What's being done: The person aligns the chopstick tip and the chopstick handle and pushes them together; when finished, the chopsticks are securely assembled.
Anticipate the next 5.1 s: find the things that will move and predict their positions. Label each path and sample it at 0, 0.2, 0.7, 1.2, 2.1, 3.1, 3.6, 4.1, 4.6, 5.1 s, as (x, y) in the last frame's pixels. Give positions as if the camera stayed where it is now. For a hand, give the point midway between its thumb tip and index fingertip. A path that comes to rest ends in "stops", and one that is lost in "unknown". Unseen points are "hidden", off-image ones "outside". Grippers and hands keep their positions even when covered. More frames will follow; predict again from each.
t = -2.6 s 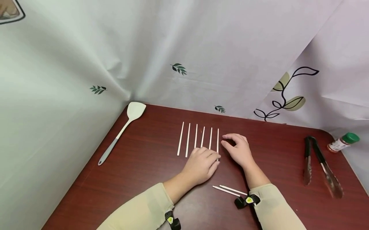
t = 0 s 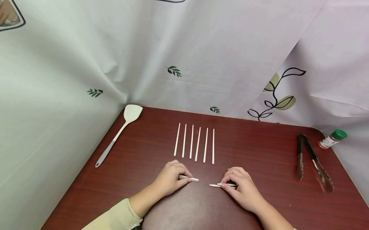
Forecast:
white chopstick tip: (230, 185) (232, 181) (233, 180) (227, 185) (222, 194) (222, 193) (221, 193) (224, 190) (236, 162) (233, 147)
white chopstick handle: (189, 178) (188, 179) (190, 179) (195, 180) (200, 187) (200, 189) (201, 190) (203, 187) (216, 171) (223, 166)
left hand: (189, 182) (189, 183) (191, 183) (196, 183) (200, 192) (201, 193) (203, 196) (203, 191) (208, 179) (220, 175)
right hand: (220, 188) (221, 183) (221, 181) (216, 184) (210, 195) (210, 194) (210, 195) (212, 190) (231, 160) (233, 143)

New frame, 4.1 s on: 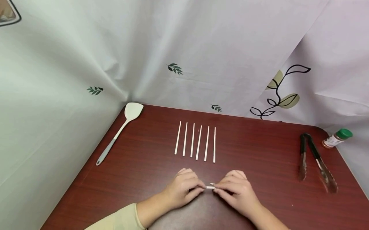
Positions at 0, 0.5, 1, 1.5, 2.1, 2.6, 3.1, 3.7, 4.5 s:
white chopstick tip: (225, 190) (237, 161) (235, 146) (225, 147) (222, 139) (221, 136) stops
white chopstick handle: (204, 187) (217, 170) (224, 165) (222, 165) (222, 158) (221, 154) stops
left hand: (203, 191) (208, 179) (221, 174) (222, 173) (223, 164) (221, 161) (223, 161) (210, 169) (194, 183)
right hand: (213, 190) (233, 159) (234, 142) (224, 143) (221, 137) (220, 135) (221, 135) (226, 147) (214, 182)

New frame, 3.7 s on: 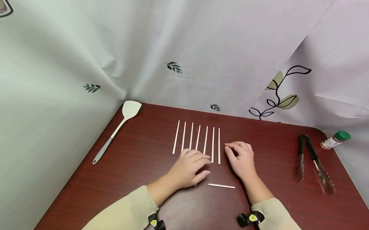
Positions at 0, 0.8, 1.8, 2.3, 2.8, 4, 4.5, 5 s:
white chopstick tip: (221, 186) (221, 188) (220, 188) (219, 190) (219, 190) (218, 189) (225, 172) (224, 165)
white chopstick handle: (191, 183) (187, 181) (195, 181) (198, 183) (197, 183) (197, 184) (209, 183) (214, 186)
left hand: (208, 169) (192, 183) (196, 184) (197, 187) (197, 188) (196, 189) (202, 196) (213, 198)
right hand: (225, 148) (212, 183) (209, 186) (207, 188) (207, 189) (206, 186) (227, 166) (226, 158)

